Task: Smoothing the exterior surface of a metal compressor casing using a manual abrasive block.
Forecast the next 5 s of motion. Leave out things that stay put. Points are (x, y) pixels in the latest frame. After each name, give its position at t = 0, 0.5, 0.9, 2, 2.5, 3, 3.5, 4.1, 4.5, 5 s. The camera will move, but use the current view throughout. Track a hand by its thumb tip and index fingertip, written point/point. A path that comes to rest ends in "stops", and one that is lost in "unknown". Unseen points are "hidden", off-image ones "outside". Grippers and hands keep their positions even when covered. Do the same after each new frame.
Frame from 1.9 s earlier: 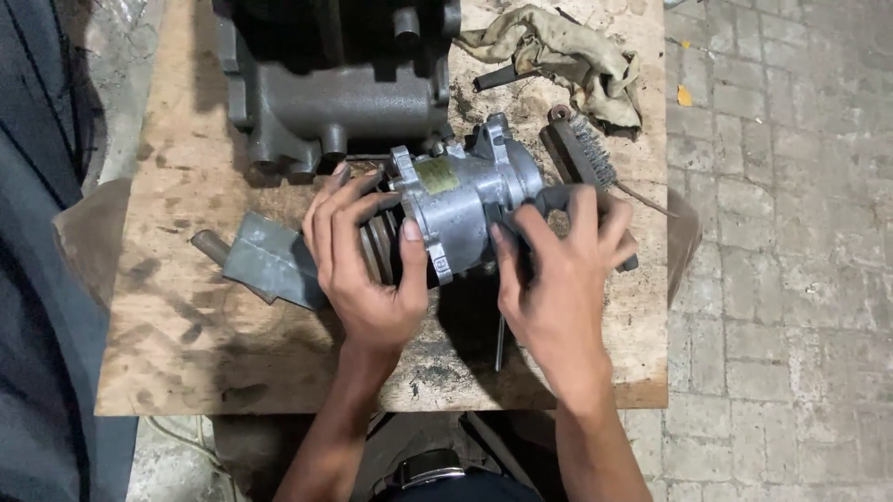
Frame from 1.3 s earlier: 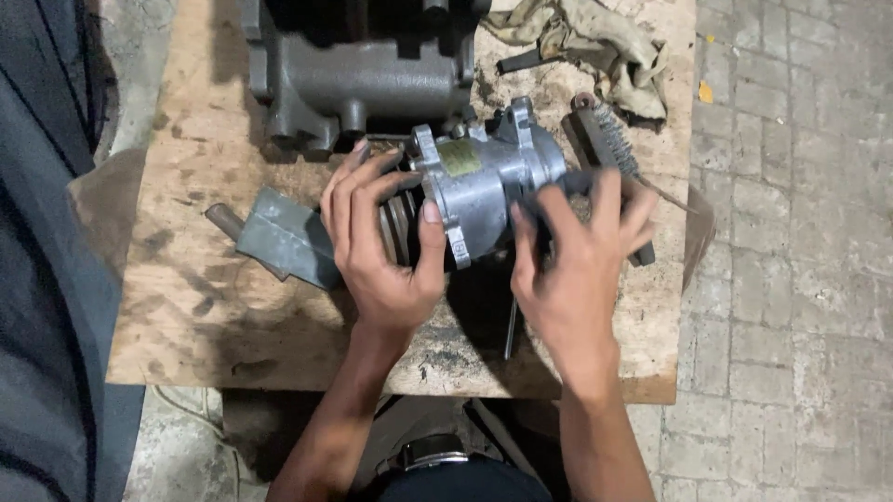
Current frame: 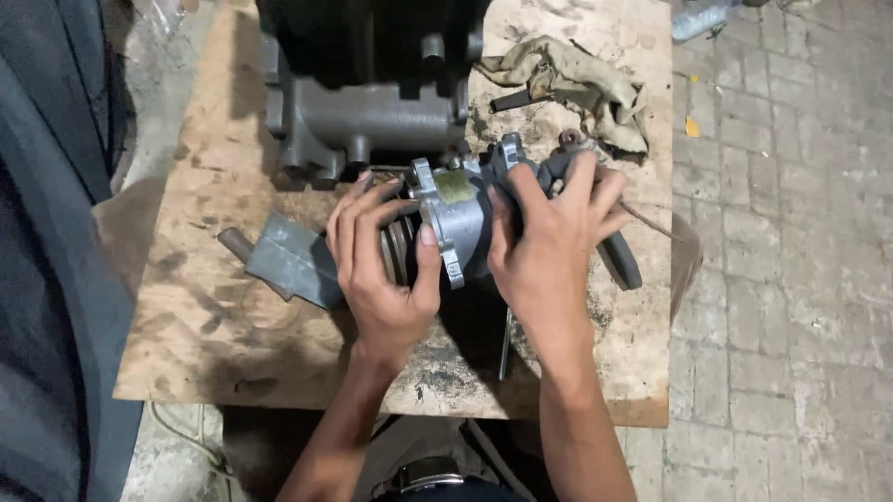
dark gray folded abrasive pad: (539, 176) (541, 178) (557, 228) (555, 246) (554, 217) (544, 204) (542, 164) (539, 165) (550, 246) (546, 212)
right hand: (507, 192)/(509, 188) (506, 198)/(511, 190) (512, 235)/(518, 228) (512, 256)/(520, 248) (514, 232)/(515, 215) (509, 212)/(514, 198) (503, 192)/(506, 178) (503, 184)/(508, 180) (513, 247)/(522, 247) (509, 213)/(516, 197)

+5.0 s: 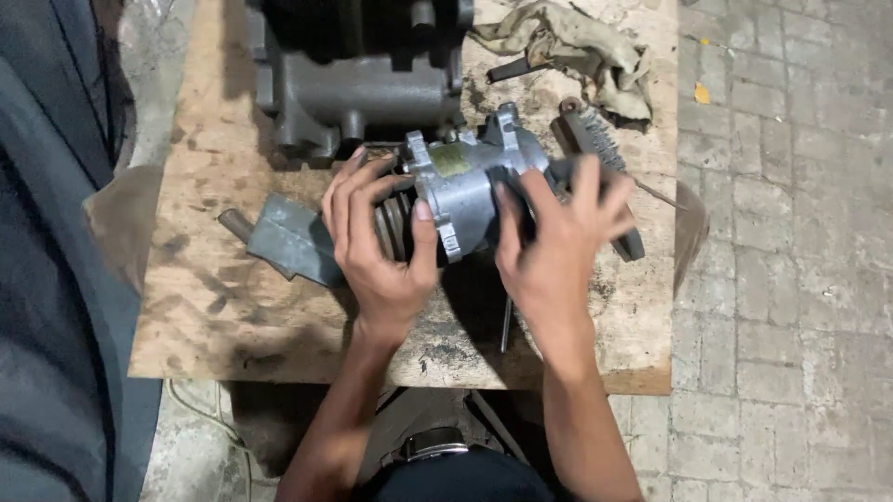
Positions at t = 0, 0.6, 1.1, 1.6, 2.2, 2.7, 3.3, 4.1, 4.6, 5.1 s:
dark gray folded abrasive pad: (541, 183) (544, 173) (540, 139) (542, 130) (536, 126) (540, 142) (538, 129) (547, 173) (539, 125) (540, 133)
left hand: (419, 206)/(402, 181) (421, 206)/(403, 182) (423, 205)/(407, 182) (422, 202)/(408, 180) (426, 200)/(410, 177) (425, 203)/(409, 181) (424, 206)/(406, 181) (423, 205)/(408, 180) (398, 207)/(376, 168) (395, 207)/(390, 173)
right hand: (504, 185)/(511, 168) (506, 178)/(509, 172) (497, 157)/(505, 151) (499, 155)/(504, 163) (496, 153)/(504, 163) (506, 164)/(512, 158) (507, 163)/(507, 150) (509, 187)/(513, 160) (503, 148)/(509, 144) (498, 142)/(506, 150)

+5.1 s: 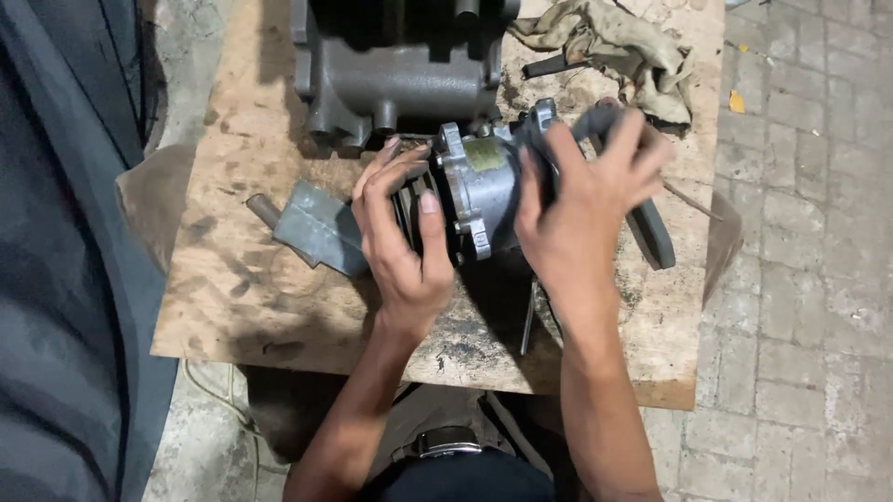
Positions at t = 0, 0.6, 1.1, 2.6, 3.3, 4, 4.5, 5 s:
dark gray folded abrasive pad: (575, 132) (576, 128) (582, 156) (583, 192) (587, 187) (582, 133) (586, 151) (602, 236)
right hand: (530, 140)/(538, 149) (539, 157)/(530, 147) (541, 170)/(543, 167) (541, 211)/(545, 201) (548, 198)/(546, 195) (545, 171)/(536, 154) (548, 161)/(550, 162) (545, 238)/(556, 243)

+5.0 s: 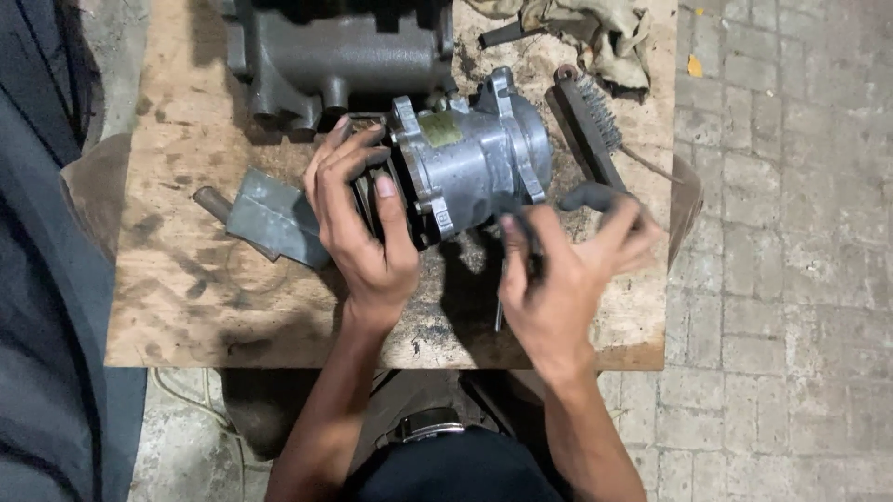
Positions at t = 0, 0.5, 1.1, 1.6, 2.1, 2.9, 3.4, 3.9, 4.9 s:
dark gray folded abrasive pad: (565, 205) (522, 198) (523, 177) (575, 75) (545, 83) (509, 102) (489, 97) (497, 90) (500, 91)
left hand: (381, 184)/(380, 153) (377, 185)/(380, 155) (379, 184)/(380, 152) (399, 189)/(359, 143) (409, 186)/(357, 136) (412, 202)/(360, 154) (410, 206)/(361, 156) (409, 201)/(362, 152) (412, 197)/(364, 149)
right hand: (508, 211)/(520, 215) (493, 211)/(493, 200) (492, 198)/(497, 194) (561, 80)/(558, 65) (538, 89)/(542, 75) (511, 97)/(502, 110) (477, 117)/(473, 118) (508, 91)/(490, 106) (512, 79)/(496, 100)

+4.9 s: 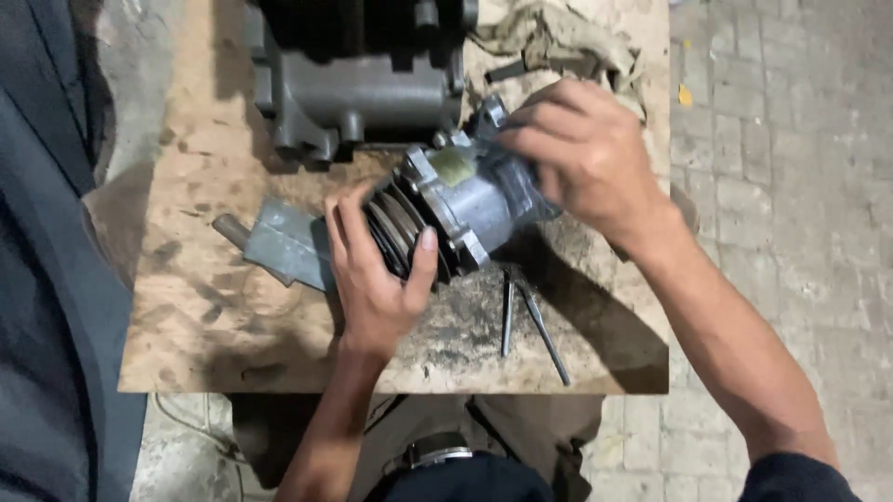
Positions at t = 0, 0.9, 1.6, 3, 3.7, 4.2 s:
dark gray folded abrasive pad: (505, 131) (516, 85) (508, 94) (517, 114) (509, 94) (594, 85)
right hand: (516, 121)/(501, 140) (566, 65)/(530, 96) (547, 82)/(513, 100) (545, 101)/(525, 127) (503, 92)/(492, 108) (584, 87)/(594, 68)

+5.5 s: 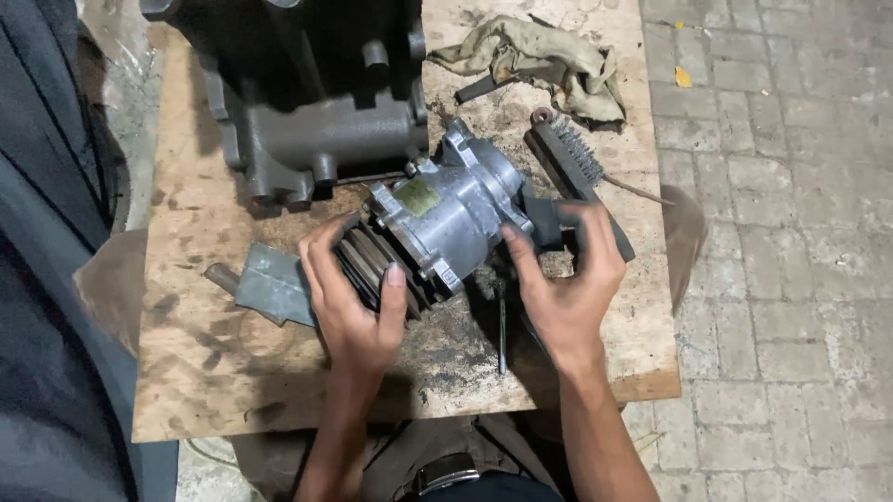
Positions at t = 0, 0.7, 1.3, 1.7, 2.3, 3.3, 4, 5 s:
silver metal compressor with pulley: (433, 227) (445, 243) (448, 244) (449, 242) (443, 245) (438, 249) (443, 248) (449, 252)
dark gray folded abrasive pad: (547, 223) (548, 282) (568, 275) (439, 302) (429, 280) (429, 292) (432, 290) (446, 383)
left hand: (393, 269)/(344, 222) (383, 256)/(358, 200) (371, 278)/(351, 229) (373, 278)/(353, 230) (364, 283)/(347, 231) (360, 281)/(348, 228) (360, 280)/(348, 231) (365, 286)/(350, 232)
right hand: (507, 221)/(541, 215) (519, 274)/(542, 286) (549, 291)/(564, 287) (439, 322)/(424, 296) (430, 316)/(415, 263) (382, 352)/(417, 260) (388, 346)/(418, 263) (445, 412)/(420, 383)

